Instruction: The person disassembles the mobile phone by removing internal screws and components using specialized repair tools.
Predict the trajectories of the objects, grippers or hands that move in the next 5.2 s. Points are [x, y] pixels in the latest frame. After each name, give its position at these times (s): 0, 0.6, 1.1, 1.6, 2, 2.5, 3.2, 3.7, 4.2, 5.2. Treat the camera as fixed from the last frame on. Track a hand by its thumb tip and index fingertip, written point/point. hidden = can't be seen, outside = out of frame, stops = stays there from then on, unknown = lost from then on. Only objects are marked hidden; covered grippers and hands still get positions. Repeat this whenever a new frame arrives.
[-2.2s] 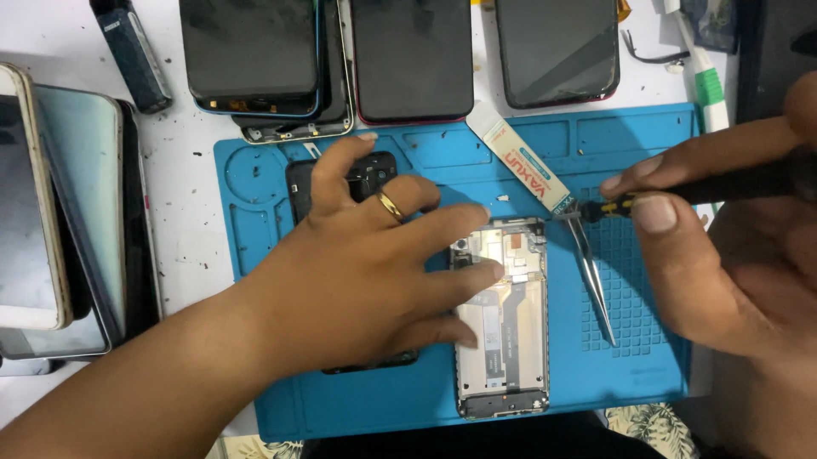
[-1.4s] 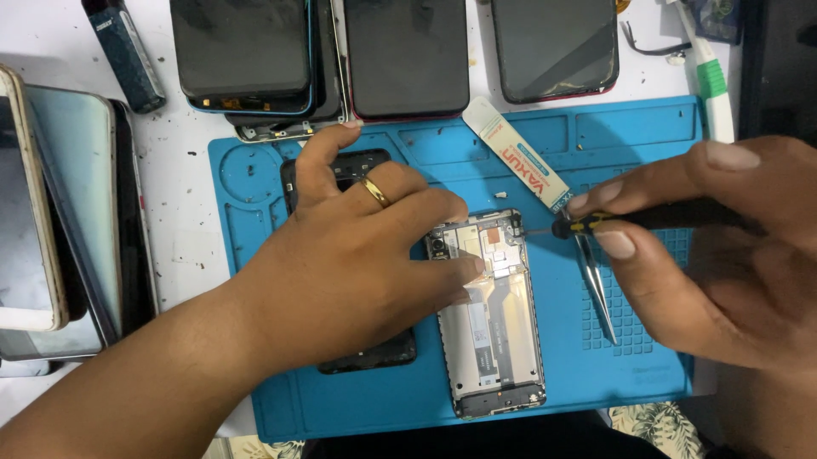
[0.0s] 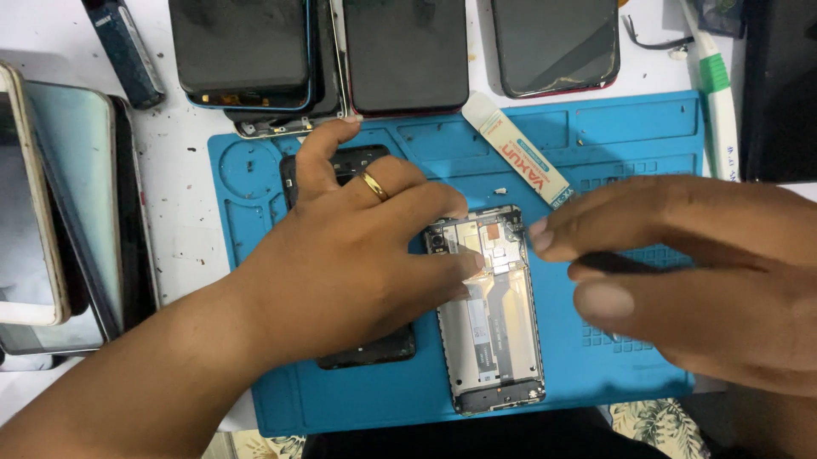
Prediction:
black and yellow precision screwdriver: hidden hidden [618, 239] [620, 243] [614, 218] [629, 227] [546, 213] hidden hidden hidden
opened phone chassis with silver interior: [486, 310] [489, 308] [490, 301] [492, 301] [495, 295] [494, 296] [491, 294] [482, 296] [484, 288] [486, 284]
left hand: [464, 268]/[455, 273] [463, 259]/[443, 276] [464, 260]/[459, 261] [465, 268]/[462, 264] [471, 270]/[472, 259] [464, 266]/[458, 265] [451, 265]/[455, 258] [451, 253]/[456, 260] [454, 253]/[452, 255] [452, 261]/[459, 254]

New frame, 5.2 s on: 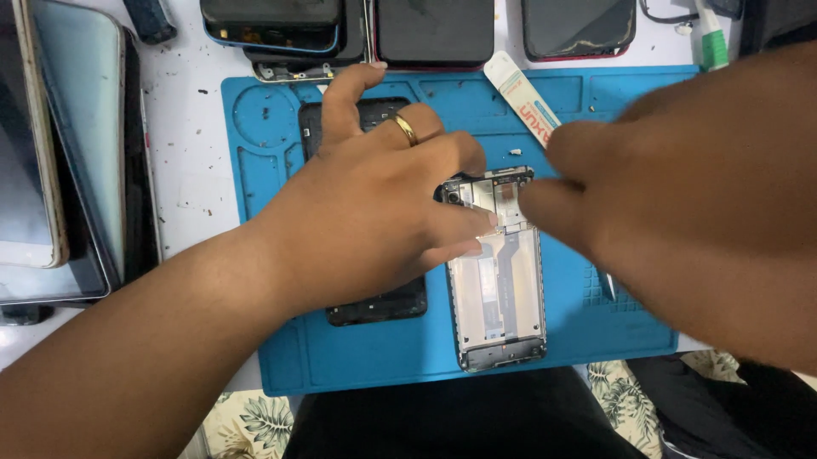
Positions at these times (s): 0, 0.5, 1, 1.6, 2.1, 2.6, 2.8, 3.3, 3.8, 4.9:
black and yellow precision screwdriver: hidden hidden [624, 201] [633, 182] [637, 178] [635, 183] [664, 157] [681, 146] [555, 192] [556, 262]
left hand: [466, 243]/[475, 236] [460, 240]/[464, 237] [455, 246]/[468, 230] [451, 240]/[461, 236] [455, 250]/[484, 205] [454, 249]/[473, 181] [454, 249]/[473, 182] [455, 250]/[470, 189] [417, 163]/[445, 156] [494, 229]/[492, 237]

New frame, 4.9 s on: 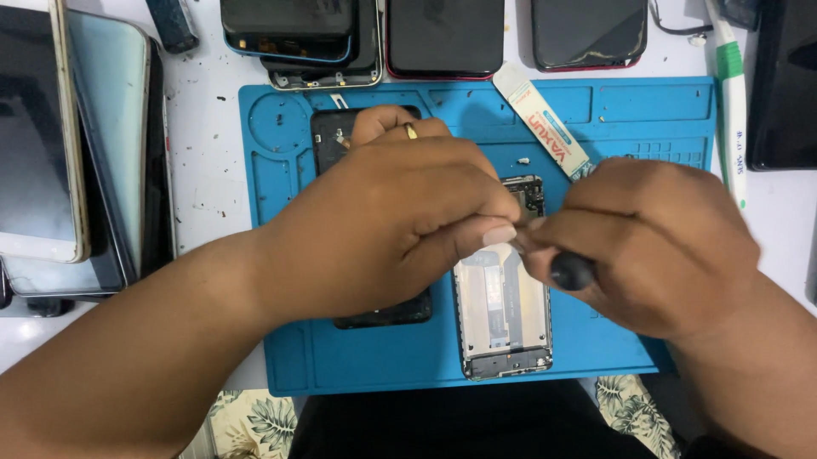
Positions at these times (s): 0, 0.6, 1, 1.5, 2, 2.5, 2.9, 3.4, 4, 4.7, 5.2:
black and yellow precision screwdriver: [562, 265] [617, 170] [625, 136] [662, 128] [594, 152] stops
curved metal tweezers: [599, 246] [599, 246] [599, 246] [599, 246] [599, 246] [627, 223] [562, 192] [563, 192] [564, 192] [562, 256] [553, 259]
opened phone chassis with silver interior: [500, 278] [500, 278] [500, 278] [501, 284] [497, 290] stops
left hand: [501, 231]/[499, 239] [434, 174]/[406, 198] [416, 183]/[403, 189] [467, 235]/[472, 219] [468, 240]/[462, 231] [472, 241]/[462, 233] [471, 241]/[468, 231] [473, 240]/[469, 230] [474, 235]/[468, 234] [474, 228]/[463, 234] [465, 246]/[457, 230]
right hand: [526, 242]/[550, 228] [587, 189]/[572, 162] [599, 152]/[618, 186] [694, 84]/[669, 86] [602, 160]/[659, 88] [594, 238]/[604, 198] [580, 219]/[573, 192] [578, 215]/[574, 199] [592, 218]/[572, 190] [559, 255]/[545, 240] [564, 242]/[531, 229]

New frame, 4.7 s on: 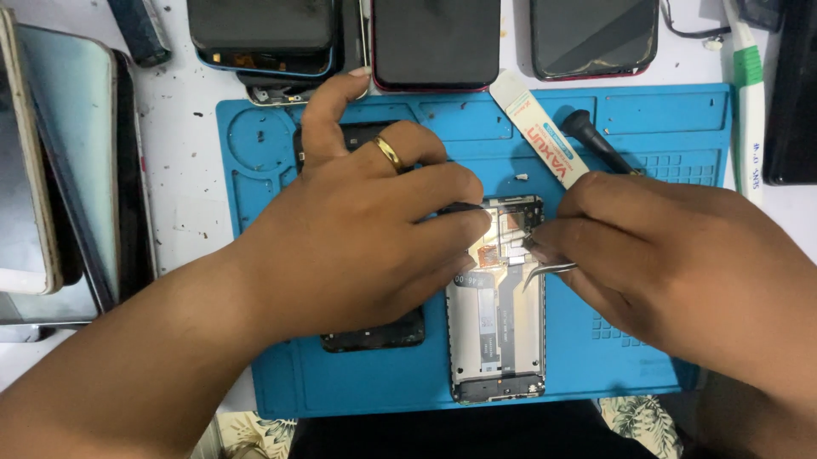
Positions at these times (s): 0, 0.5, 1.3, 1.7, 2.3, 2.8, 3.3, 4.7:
black and yellow precision screwdriver: [610, 156] [610, 156] [610, 156] [610, 156] [610, 156] [610, 156] [610, 156] [717, 189]
curved metal tweezers: [564, 266] [556, 268] [556, 257] [549, 264] [548, 280] [659, 189] [647, 115] [625, 137]
left hand: [473, 232]/[460, 238] [464, 249]/[455, 234] [418, 187]/[455, 189] [414, 183]/[449, 190] [492, 273]/[482, 249] [433, 175]/[413, 204] [365, 139]/[341, 167] [457, 274]/[448, 206]
right hand: [563, 257]/[548, 242] [568, 244]/[533, 231] [559, 247]/[547, 225] [581, 239]/[533, 226] [546, 253]/[537, 249] [601, 183]/[607, 153] [633, 130]/[651, 95] [658, 188]/[644, 172]

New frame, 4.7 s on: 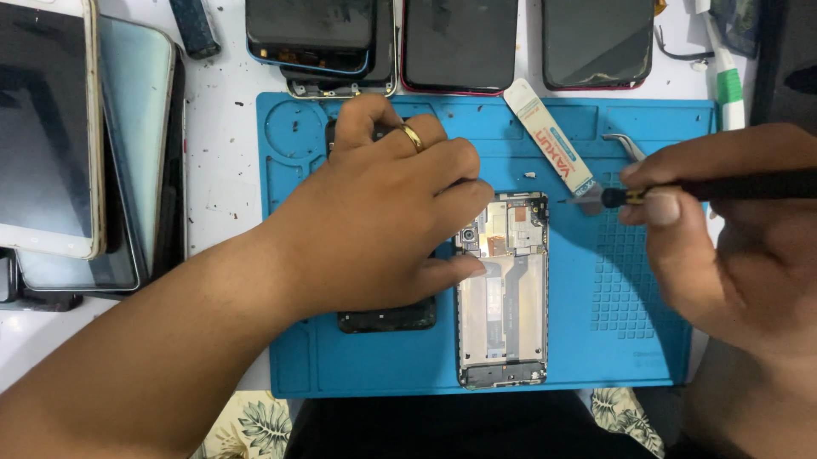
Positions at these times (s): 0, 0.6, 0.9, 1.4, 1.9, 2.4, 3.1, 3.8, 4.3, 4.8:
black and yellow precision screwdriver: [709, 190] [670, 200] [623, 211] [641, 202] [653, 208] [684, 193] [678, 199] [680, 200] [702, 181] [579, 198]
right hand: [657, 192]/[643, 181] [601, 219]/[643, 162] [600, 240]/[640, 209] [605, 228]/[654, 179] [604, 223]/[638, 183] [649, 222]/[695, 132] [642, 213]/[671, 160] [650, 238]/[659, 140] [691, 187]/[693, 126] [559, 215]/[564, 198]

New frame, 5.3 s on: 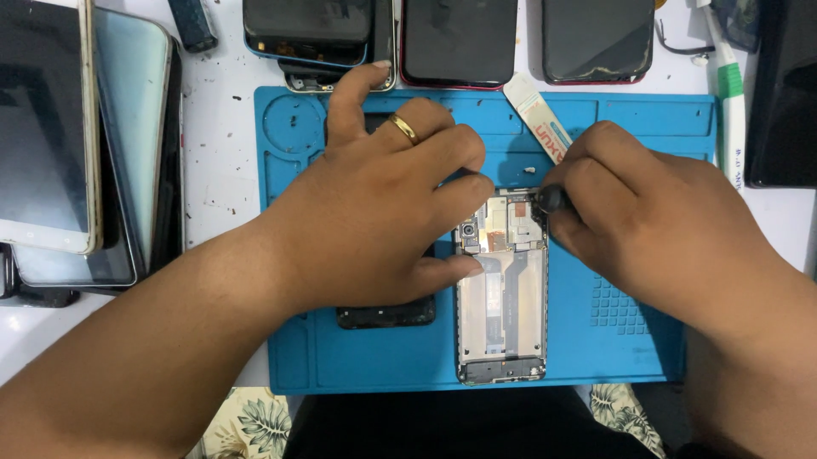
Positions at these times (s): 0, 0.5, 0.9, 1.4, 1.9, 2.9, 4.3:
black and yellow precision screwdriver: [553, 199] [547, 196] [558, 200] [570, 184] [551, 275] [691, 185] [658, 196]
left hand: [472, 271]/[469, 198] [473, 271]/[473, 197] [472, 271]/[473, 197] [473, 269]/[474, 194] [507, 262]/[508, 261] [396, 149]/[383, 160] [465, 248]/[455, 192]
right hand: [564, 197]/[576, 188] [563, 195]/[573, 179] [562, 211]/[574, 196] [580, 198]/[589, 170] [536, 269]/[535, 239] [620, 173]/[654, 139] [608, 215]/[725, 109]

